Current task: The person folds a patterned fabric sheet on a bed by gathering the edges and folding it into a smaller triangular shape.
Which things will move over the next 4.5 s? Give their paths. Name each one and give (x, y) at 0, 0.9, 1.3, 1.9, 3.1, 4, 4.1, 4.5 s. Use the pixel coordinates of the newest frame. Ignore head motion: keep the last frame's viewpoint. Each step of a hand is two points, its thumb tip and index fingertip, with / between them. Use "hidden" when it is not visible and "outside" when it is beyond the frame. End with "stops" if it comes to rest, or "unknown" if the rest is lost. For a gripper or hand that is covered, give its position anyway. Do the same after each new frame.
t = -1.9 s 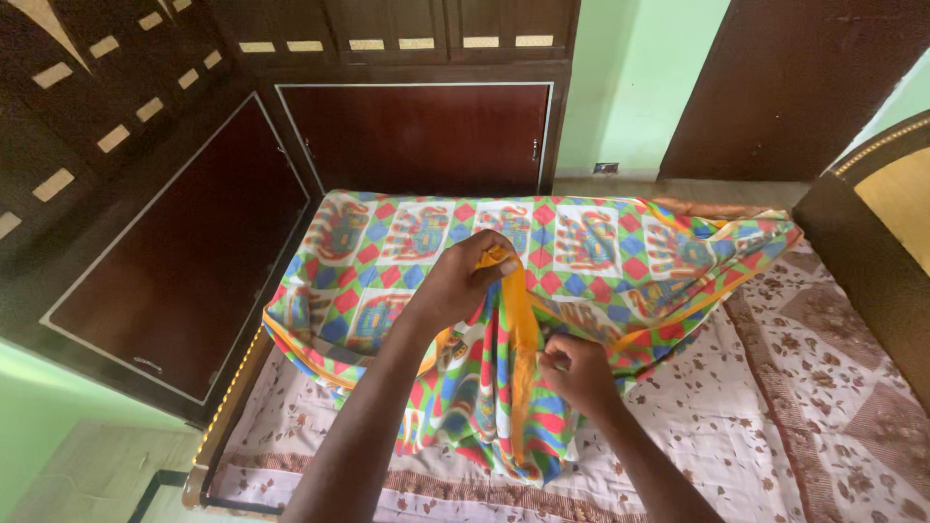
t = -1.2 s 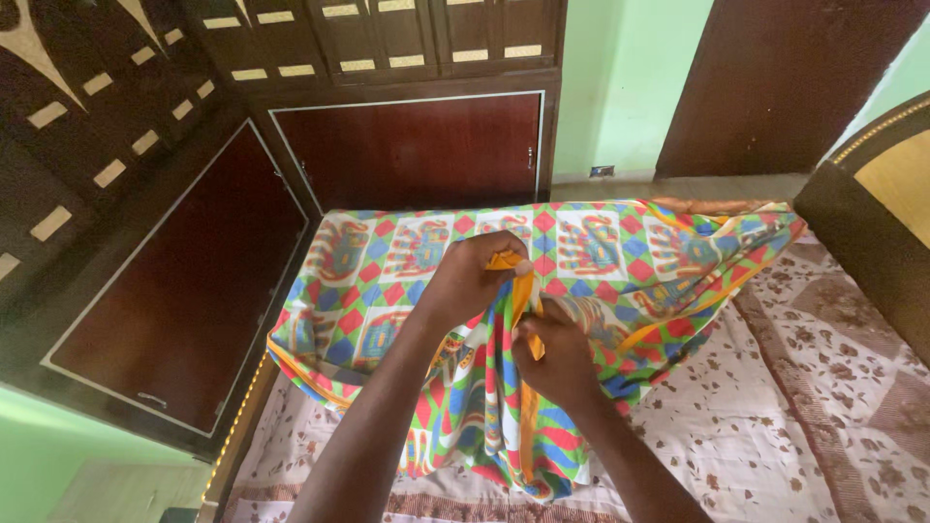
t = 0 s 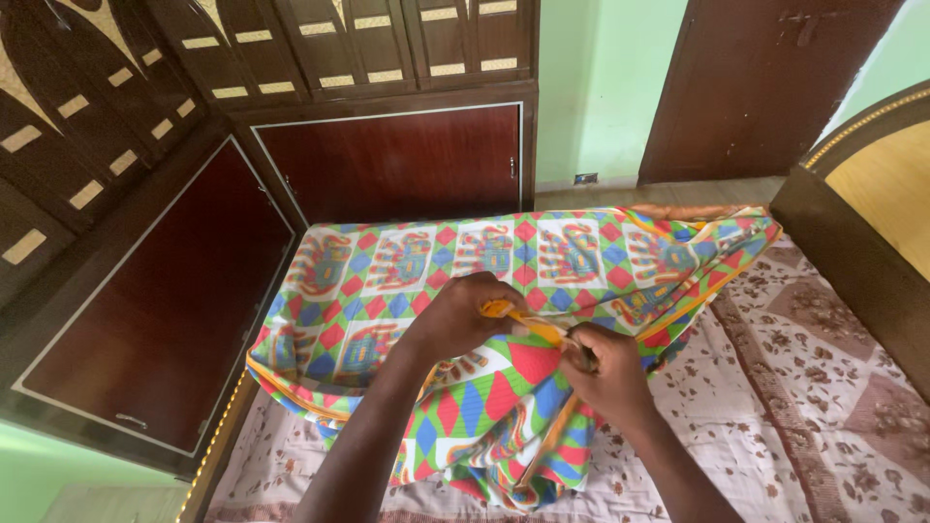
colorful elephant-patterned sheet with orange border: (509, 349) (535, 329) (542, 320) (546, 322) (571, 312) (555, 317) (552, 320) (547, 315)
left hand: (516, 326)/(519, 305) (538, 284)/(541, 280) (537, 277)/(541, 274) (515, 268)/(515, 267) (571, 281)/(561, 275) (554, 292)/(557, 265) (559, 283)/(562, 261) (535, 272)/(541, 262)
right hand: (566, 354)/(573, 352) (559, 361)/(559, 343) (538, 361)/(532, 343) (538, 365)/(541, 351) (605, 335)/(598, 313) (565, 332)/(567, 328) (550, 348)/(554, 334) (552, 336)/(555, 325)

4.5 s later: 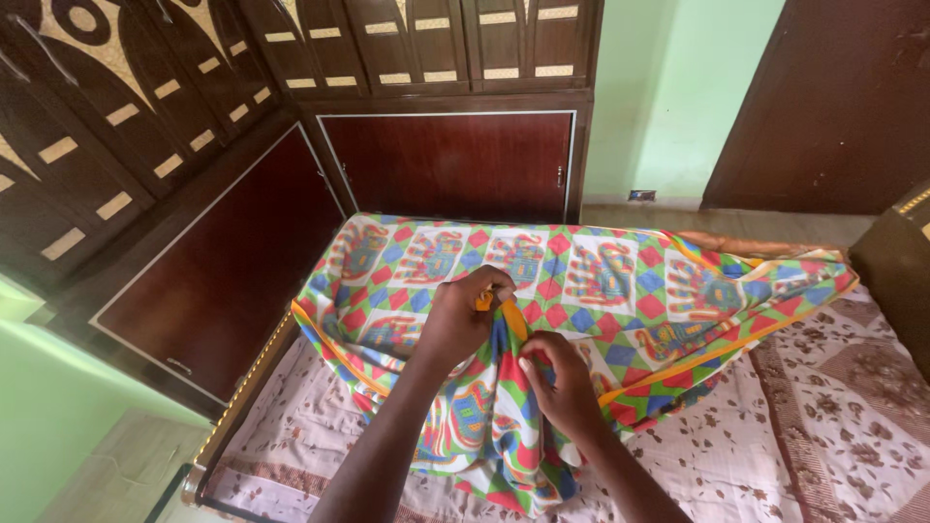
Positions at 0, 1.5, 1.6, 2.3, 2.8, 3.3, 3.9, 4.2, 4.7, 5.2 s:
colorful elephant-patterned sheet with orange border: (514, 340) (519, 346) (523, 346) (524, 345) (525, 347) (515, 346) (529, 352) (533, 357) (530, 346) (511, 355)
left hand: (502, 295)/(507, 286) (524, 280)/(525, 281) (527, 278)/(526, 280) (494, 226)/(497, 228) (488, 219)/(492, 221) (434, 221)/(436, 223) (486, 270)/(491, 261) (490, 322)/(509, 288) (501, 299)/(503, 284) (518, 319)/(516, 303)
right hand: (524, 361)/(529, 350) (560, 346)/(564, 343) (569, 343)/(569, 344) (577, 396)/(574, 387) (601, 419)/(595, 411) (655, 454)/(636, 446) (757, 459)/(765, 436) (787, 482)/(824, 436) (653, 408)/(648, 386) (518, 345)/(530, 322)

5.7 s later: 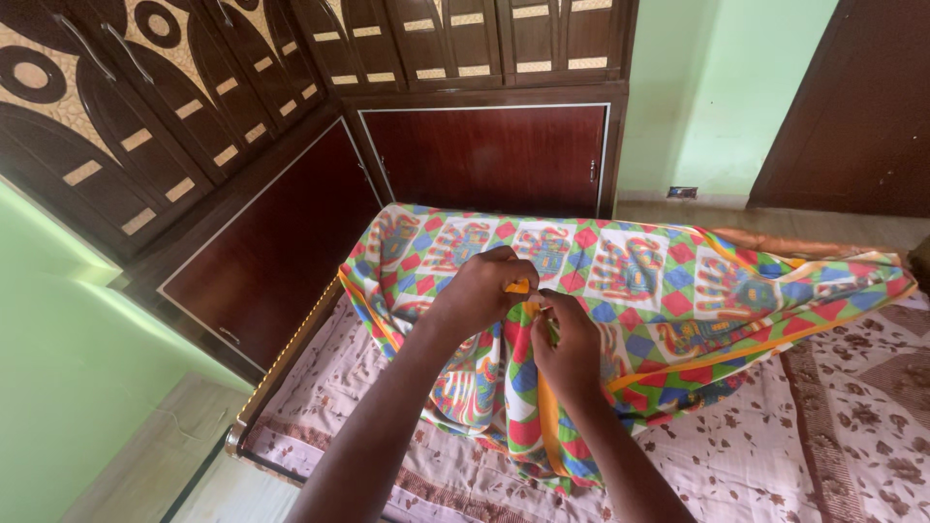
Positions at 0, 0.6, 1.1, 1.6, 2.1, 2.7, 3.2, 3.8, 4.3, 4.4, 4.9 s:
colorful elephant-patterned sheet with orange border: (523, 334) (535, 341) (563, 316) (568, 307) (559, 318) (553, 309) (541, 299) (534, 285) (523, 281) (525, 287) (519, 293)
left hand: (536, 298)/(531, 284) (497, 315)/(525, 300) (506, 329)/(532, 317) (563, 346)/(562, 324) (529, 332)/(526, 317) (518, 319)/(511, 314) (518, 318)/(512, 304) (535, 304)/(527, 307) (522, 293)/(517, 306) (526, 301)/(519, 306) (520, 329)/(507, 339)
right hand: (538, 316)/(542, 296) (551, 321)/(550, 308) (559, 340)/(557, 333) (585, 335)/(578, 325) (596, 364)/(591, 350) (598, 323)/(589, 319) (582, 335)/(589, 328) (558, 316)/(558, 310) (550, 353)/(555, 344) (561, 362)/(564, 359) (589, 372)/(587, 372)

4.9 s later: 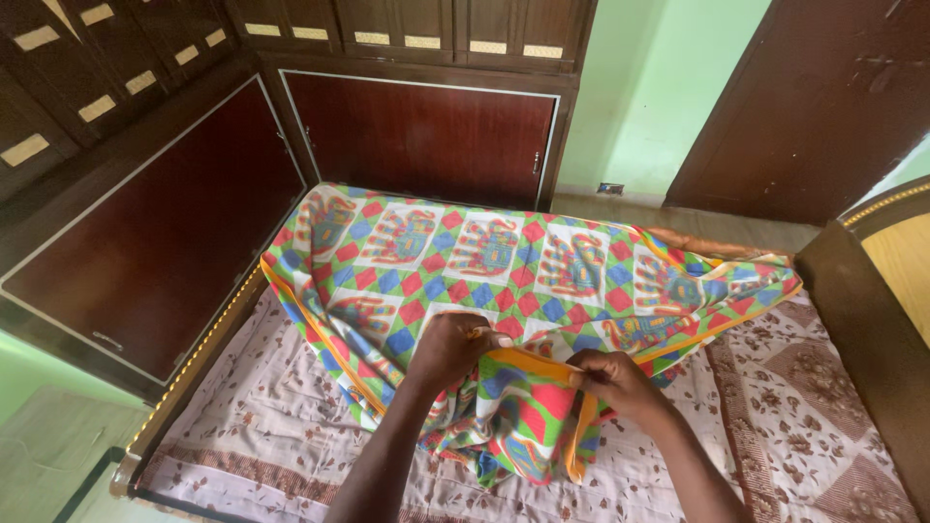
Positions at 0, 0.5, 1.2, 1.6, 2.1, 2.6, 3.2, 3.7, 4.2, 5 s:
colorful elephant-patterned sheet with orange border: (497, 296) (493, 294) (492, 296) (494, 302) (509, 312) (528, 312) (542, 311) (538, 311) stops
left hand: (507, 340)/(489, 350) (506, 336)/(481, 361) (522, 357)/(518, 356) (528, 347)/(536, 347) (569, 371)/(541, 361) (575, 361)/(572, 358) (566, 358)/(541, 352) (598, 367)/(589, 353) (575, 345)/(561, 347) (544, 336)/(537, 325)
right hand: (568, 379)/(563, 378) (587, 358)/(581, 356) (565, 359)/(565, 351) (566, 351)/(567, 344) (583, 360)/(583, 351) (596, 367)/(592, 355) (610, 363)/(600, 359) (595, 360)/(589, 347) (616, 373)/(603, 352) (623, 351)/(618, 334)

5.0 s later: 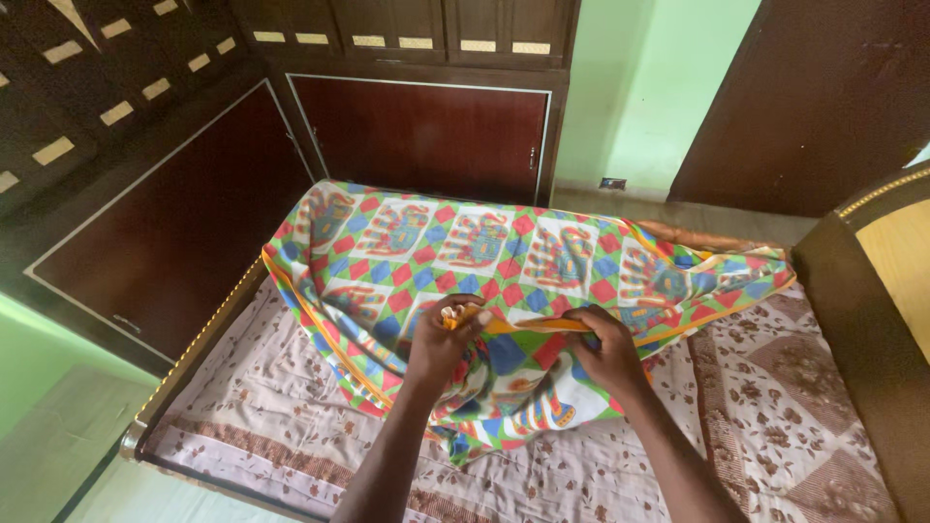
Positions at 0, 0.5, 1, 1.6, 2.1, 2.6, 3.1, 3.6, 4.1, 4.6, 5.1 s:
left hand: (487, 318)/(484, 309) (511, 336)/(505, 335) (523, 327)/(517, 308) (509, 311)/(497, 314) (505, 311)/(503, 319) (535, 342)/(506, 321) (515, 318)/(506, 319) (521, 315)/(514, 317) (492, 308)/(480, 311) (521, 338)/(515, 334) (505, 321)/(497, 326)
right hand: (572, 336)/(568, 320) (576, 327)/(576, 322) (541, 313)/(542, 304) (564, 330)/(554, 316) (563, 313)/(560, 311) (577, 294)/(574, 292) (571, 311)/(570, 305) (568, 301)/(564, 296) (545, 331)/(557, 324) (551, 319)/(548, 307) (520, 337)/(517, 331)

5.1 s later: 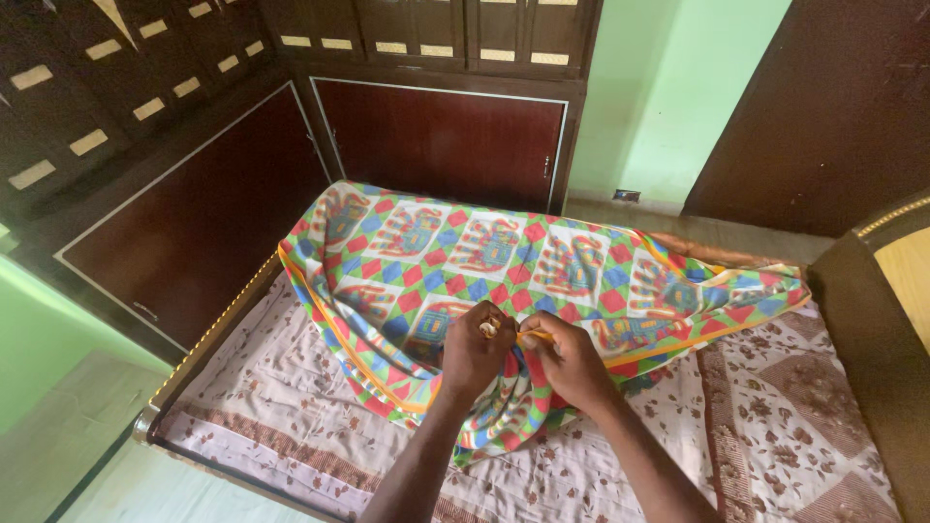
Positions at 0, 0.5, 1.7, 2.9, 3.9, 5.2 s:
colorful elephant-patterned sheet with orange border: (494, 291) (491, 292) (492, 299) (474, 304) stops
left hand: (512, 321)/(503, 326) (507, 334)/(506, 317) (535, 365)/(522, 340) (460, 368)/(453, 349) (476, 360)/(480, 365) (505, 369)/(506, 365)
right hand: (526, 338)/(523, 331) (522, 333)/(522, 323) (547, 360)/(546, 358) (558, 410)/(565, 402) (547, 380)/(539, 369) (535, 352)/(524, 355)

